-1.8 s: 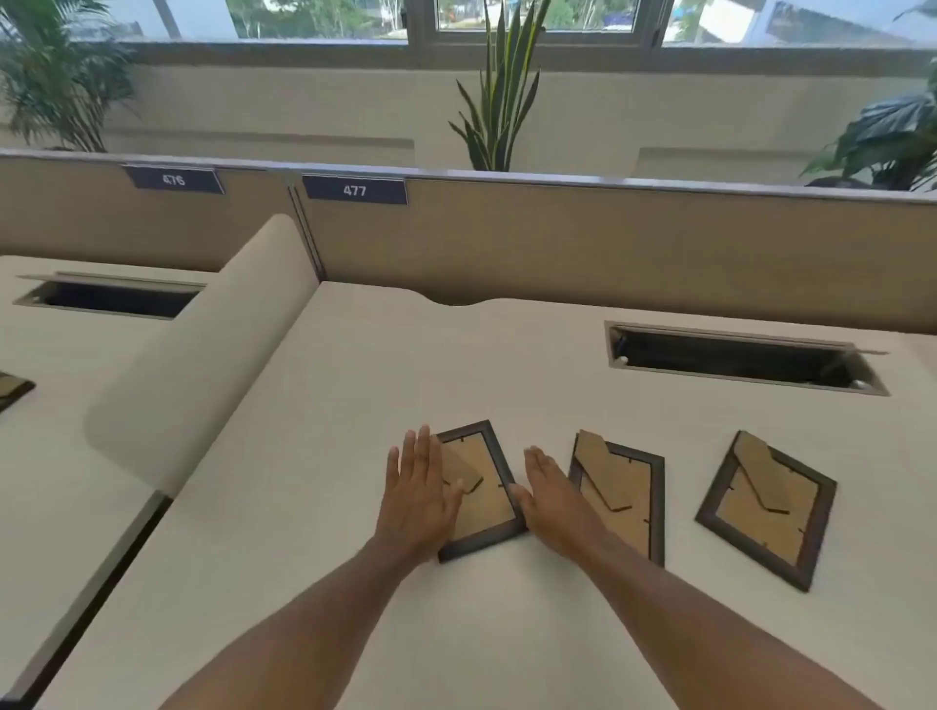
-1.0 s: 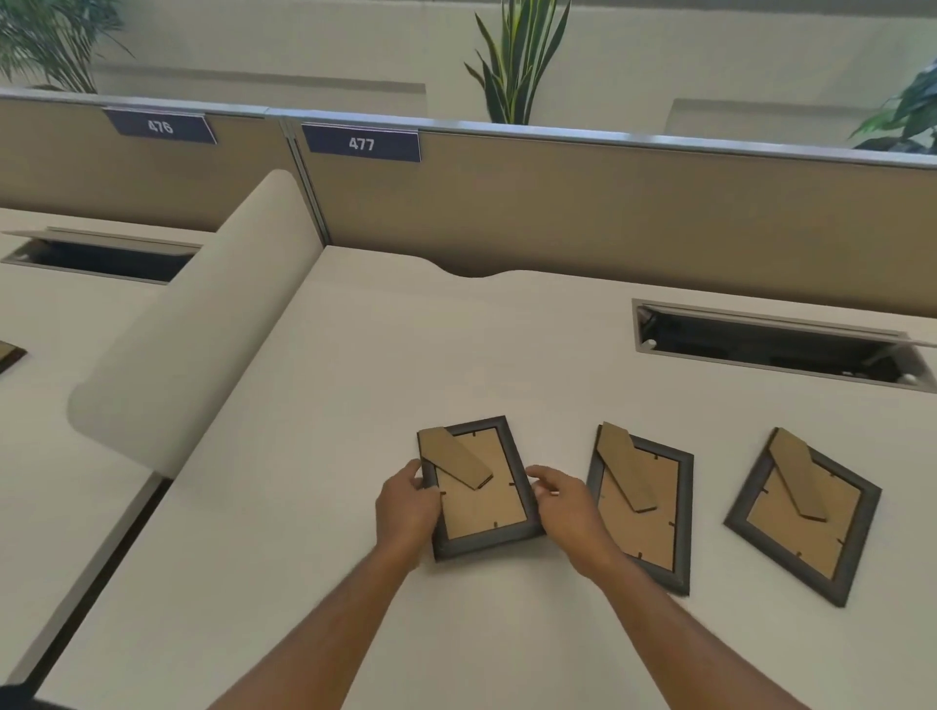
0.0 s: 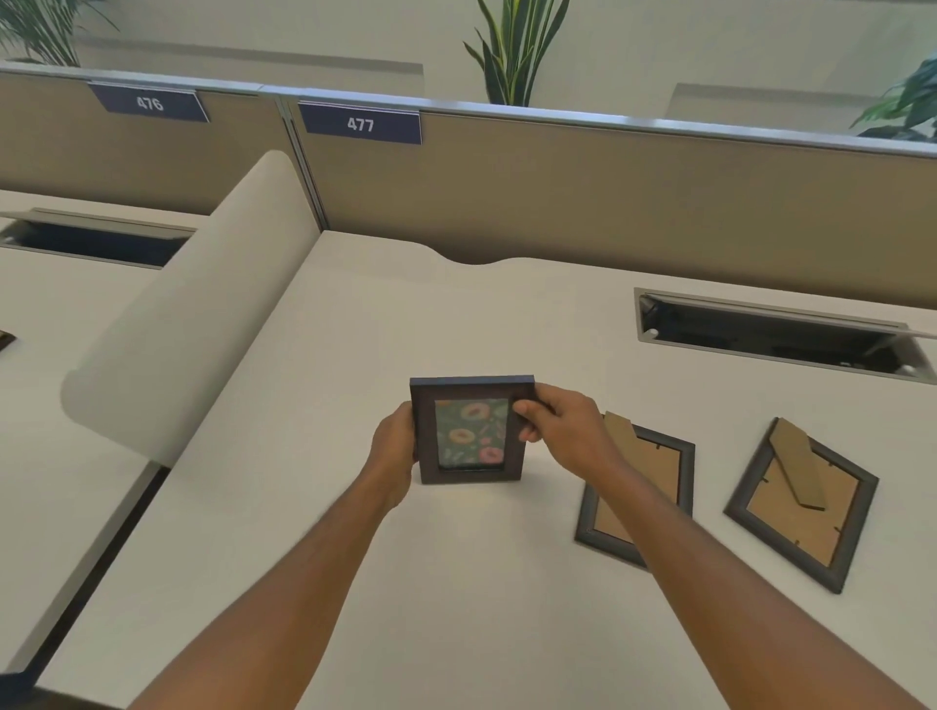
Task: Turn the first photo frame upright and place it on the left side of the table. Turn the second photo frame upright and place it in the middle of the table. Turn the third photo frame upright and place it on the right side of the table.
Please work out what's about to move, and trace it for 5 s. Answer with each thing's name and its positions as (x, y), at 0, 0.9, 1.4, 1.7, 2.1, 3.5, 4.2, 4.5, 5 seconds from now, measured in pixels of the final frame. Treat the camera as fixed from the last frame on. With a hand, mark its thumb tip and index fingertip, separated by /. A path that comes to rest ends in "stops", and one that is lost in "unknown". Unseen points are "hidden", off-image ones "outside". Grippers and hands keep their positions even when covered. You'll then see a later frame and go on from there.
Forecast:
brown photo frame with birthday picture: (644, 487) (644, 487) (642, 498) (650, 483) (670, 456) (679, 418) stops
black photo frame with colorful picture: (802, 504) (802, 504) (802, 504) (802, 504) (802, 504) (803, 503) (802, 502) (831, 493) (843, 469)
left hand: (417, 415)/(442, 421) (568, 506)/(568, 476) (600, 522)/(581, 481) (605, 498)/(590, 461) (624, 433)/(622, 439) (795, 509)/(794, 489) (784, 518)/(774, 499) (806, 461)/(785, 467) (814, 425)/(829, 436)
right hand: (525, 403)/(514, 405) (690, 495)/(690, 486) (708, 541)/(702, 503) (717, 539)/(704, 500) (742, 476)/(729, 453) (864, 534)/(869, 517) (905, 576)/(893, 537) outside outside

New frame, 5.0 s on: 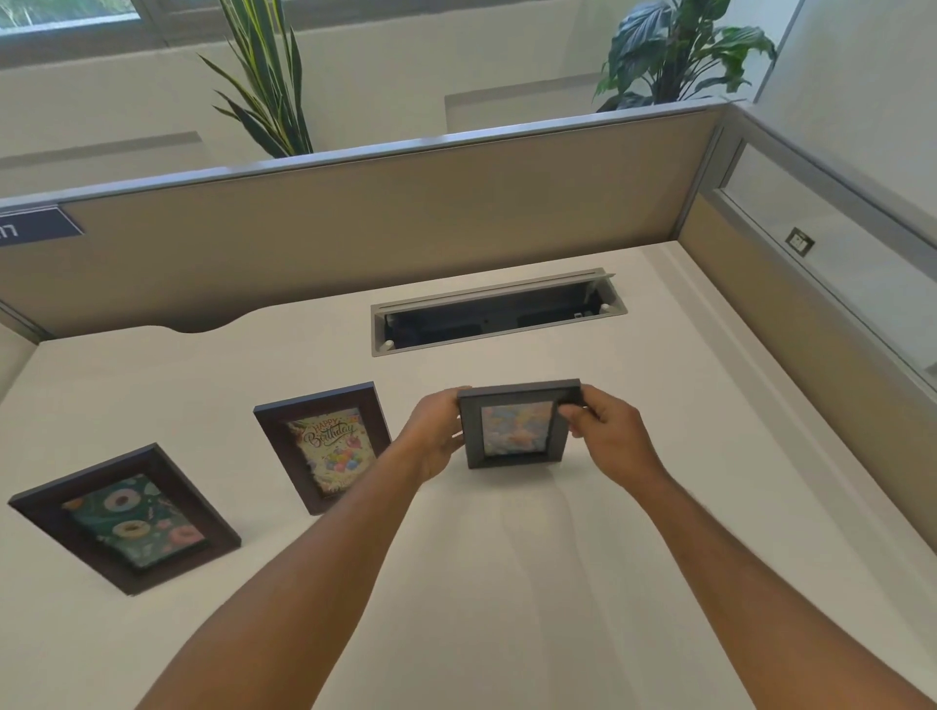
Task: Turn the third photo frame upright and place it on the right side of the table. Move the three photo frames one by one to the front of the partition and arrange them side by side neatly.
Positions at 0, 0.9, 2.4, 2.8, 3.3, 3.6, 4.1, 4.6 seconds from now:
brown photo frame with donut picture: (129, 518) (129, 518) (122, 480) (112, 388) (108, 362) stops
left hand: (467, 398)/(486, 402) (425, 452)/(438, 438) (104, 489)/(105, 465) (100, 396)/(98, 374) (102, 373)/(91, 351) (99, 374)/(91, 354) (134, 447)/(80, 419) (237, 495)/(203, 445)
right hand: (569, 406)/(556, 396) (556, 406)/(560, 393) (173, 450)/(161, 444) (158, 364)/(154, 362) (144, 338)/(139, 336) (145, 339)/(145, 333) (150, 391)/(165, 365) (233, 488)/(225, 461)

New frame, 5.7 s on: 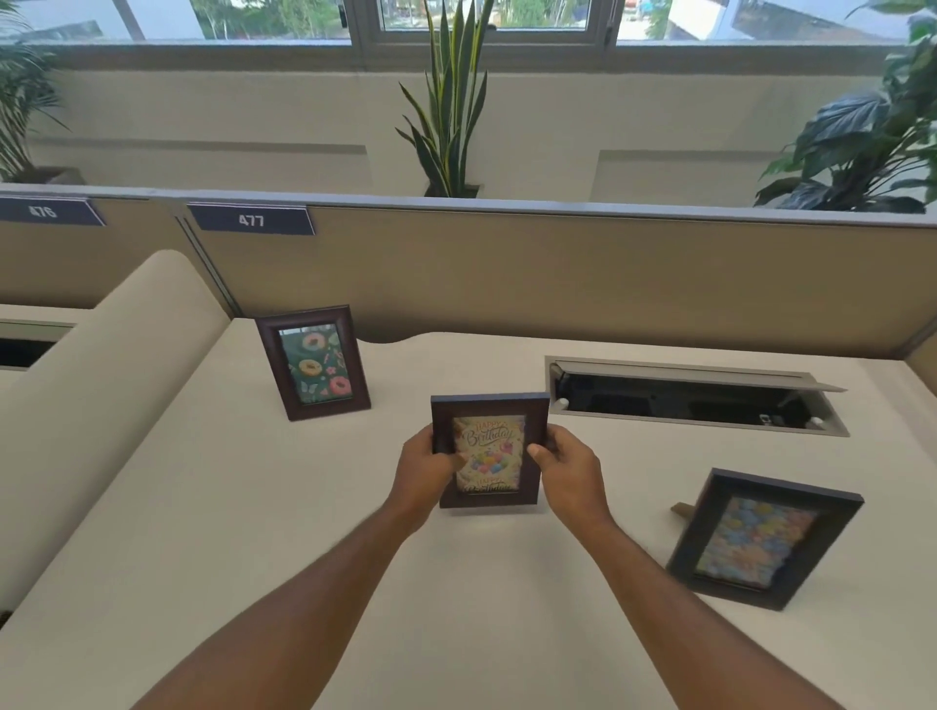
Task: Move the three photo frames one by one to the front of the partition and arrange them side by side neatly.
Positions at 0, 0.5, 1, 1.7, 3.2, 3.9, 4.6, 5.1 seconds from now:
brown photo frame with birthday picture: (489, 451) (422, 359) (420, 350) (399, 348) stops
black photo frame with colorful picture: (760, 539) (760, 539) (760, 539) (760, 539) (717, 528) (582, 420) (504, 348) (496, 348)
left hand: (459, 463)/(465, 430) (400, 369)/(403, 345) (394, 362)/(390, 342) (387, 392)/(361, 367) (719, 542)/(711, 509) (561, 428)/(569, 398) (481, 344)/(480, 326) (492, 365)/(457, 349)
right hand: (535, 442)/(528, 431) (462, 350)/(456, 343) (456, 339)/(451, 334) (435, 337)/(434, 329) (811, 552)/(809, 535) (637, 419)/(635, 410) (539, 332)/(538, 328) (530, 332)/(529, 329)

